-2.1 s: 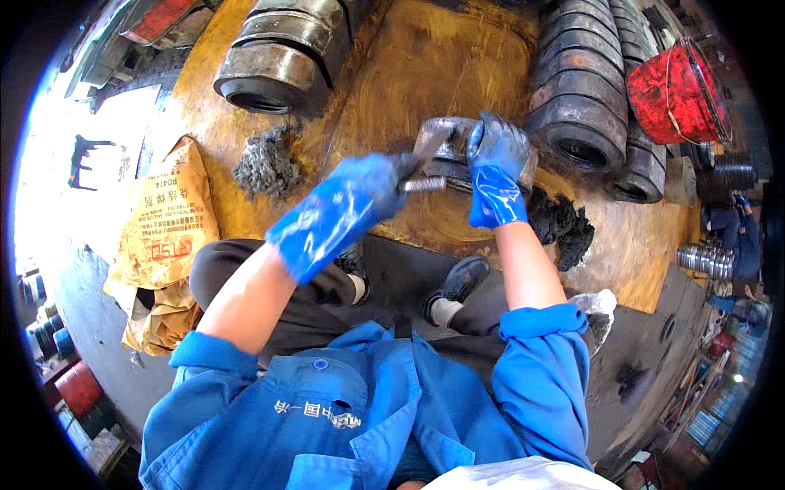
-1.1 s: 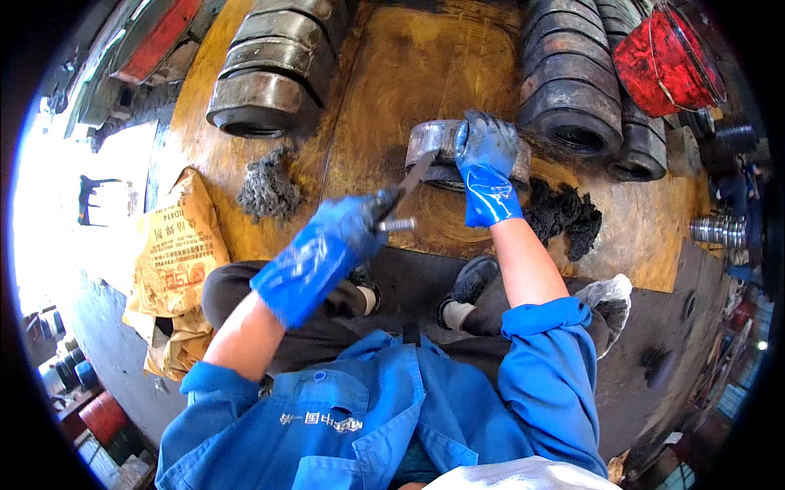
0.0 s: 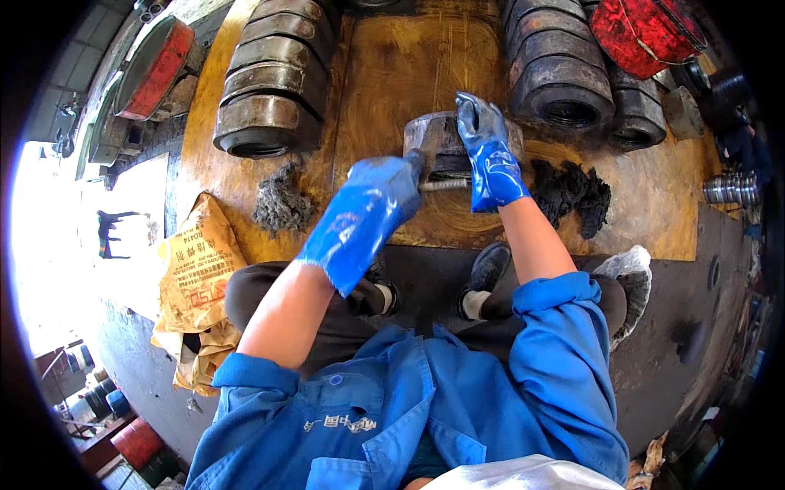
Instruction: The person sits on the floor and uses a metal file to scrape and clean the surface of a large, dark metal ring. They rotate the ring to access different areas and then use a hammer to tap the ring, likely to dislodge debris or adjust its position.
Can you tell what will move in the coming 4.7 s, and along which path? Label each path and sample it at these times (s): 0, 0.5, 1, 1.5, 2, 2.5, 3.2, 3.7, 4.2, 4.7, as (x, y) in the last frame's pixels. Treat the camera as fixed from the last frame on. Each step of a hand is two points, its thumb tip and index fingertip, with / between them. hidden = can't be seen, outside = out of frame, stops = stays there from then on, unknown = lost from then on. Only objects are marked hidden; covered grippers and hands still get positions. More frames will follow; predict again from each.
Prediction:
large dark metal ring: (461, 147) (456, 144) (489, 145) (496, 176) (510, 195) (540, 225) (515, 200) (495, 167) (500, 160) (501, 162)
flat metal file with T-handle: (427, 157) (368, 115) (428, 96) (494, 196) (568, 187) (562, 228) (571, 211) (541, 200) (511, 192) (501, 199)
left hand: (407, 189)/(413, 168) (370, 134)/(368, 130) (427, 123)/(428, 111) (482, 200)/(471, 175) (503, 214)/(508, 182) (529, 242)/(533, 218) (506, 211)/(512, 188) (493, 122)/(494, 101) (486, 123)/(481, 106) (485, 121)/(481, 104)
right hand: (464, 110)/(460, 103) (466, 121)/(462, 110) (455, 132)/(456, 110) (483, 218)/(497, 180) (564, 219)/(566, 190) (567, 220)/(550, 206) (557, 220)/(544, 212) (523, 220)/(522, 214) (506, 197)/(507, 184) (497, 212)/(493, 208)

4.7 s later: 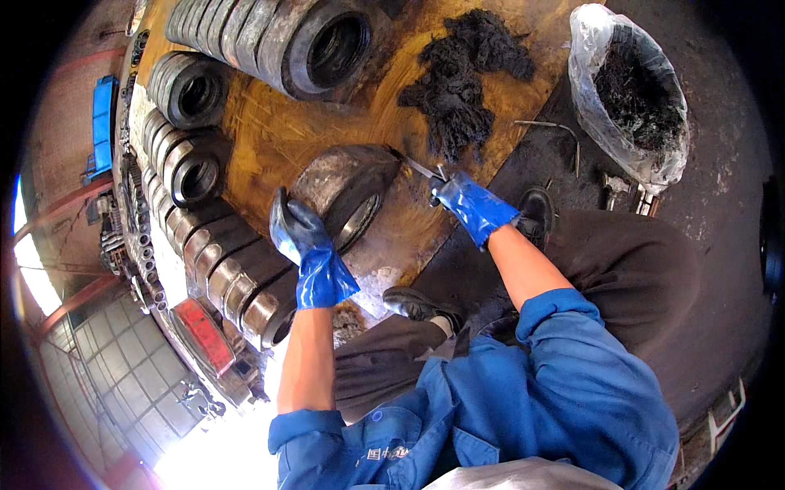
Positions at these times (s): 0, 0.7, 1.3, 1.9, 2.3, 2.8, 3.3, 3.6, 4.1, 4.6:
large dark metal ring: (342, 196) (337, 198) (337, 196) (337, 202) (339, 196) (337, 195) (332, 196) (330, 198) (325, 201) (335, 196)
flat metal file with T-handle: (418, 168) (391, 164) (357, 181) (470, 144) (416, 155) (414, 160) (342, 148) (328, 152) (351, 167) (434, 166)
right hand: (427, 183)/(425, 180) (408, 174)/(398, 161) (397, 213)/(384, 187) (471, 168)/(472, 166) (432, 163)/(425, 161) (424, 179)/(423, 176) (378, 182)/(362, 152) (374, 185)/(347, 155) (396, 190)/(371, 162) (443, 169)/(439, 170)

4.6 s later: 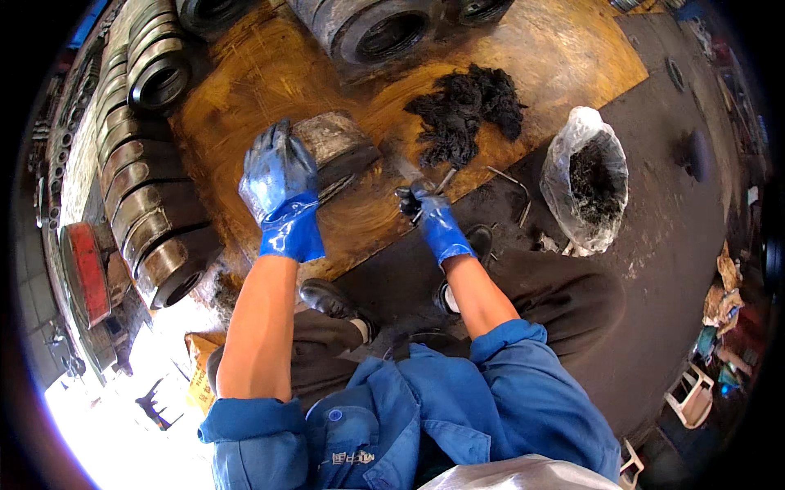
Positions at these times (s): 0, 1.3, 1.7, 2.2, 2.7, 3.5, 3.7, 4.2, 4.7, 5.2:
large dark metal ring: (326, 157) (331, 165) (298, 174) (290, 177) (290, 177) (312, 161) (310, 161) (311, 159) (320, 155) (321, 151)
flat metal file with T-handle: (410, 174) (429, 151) stops
rectangular trowel with wooden handle: (568, 260) (568, 260) (568, 260) (559, 254) (543, 248) (674, 255) (622, 151) (444, 172) (404, 145) (381, 208)
left hand: (292, 140)/(287, 123) (298, 138)/(289, 121) (279, 144)/(276, 126) (150, 219)/(139, 207) (122, 360)/(119, 358) (256, 208)/(234, 180) (272, 208)/(249, 181) (279, 202)/(269, 185) (280, 203)/(272, 179) (282, 204)/(275, 183)
right hand: (415, 180)/(410, 180) (608, 278)/(605, 265) (500, 335)/(497, 332) (540, 267)/(553, 261) (543, 262)/(552, 259) (680, 262)/(677, 244) (649, 168)/(636, 148) (445, 154)/(453, 162) (408, 137)/(411, 127) (401, 210)/(400, 203)

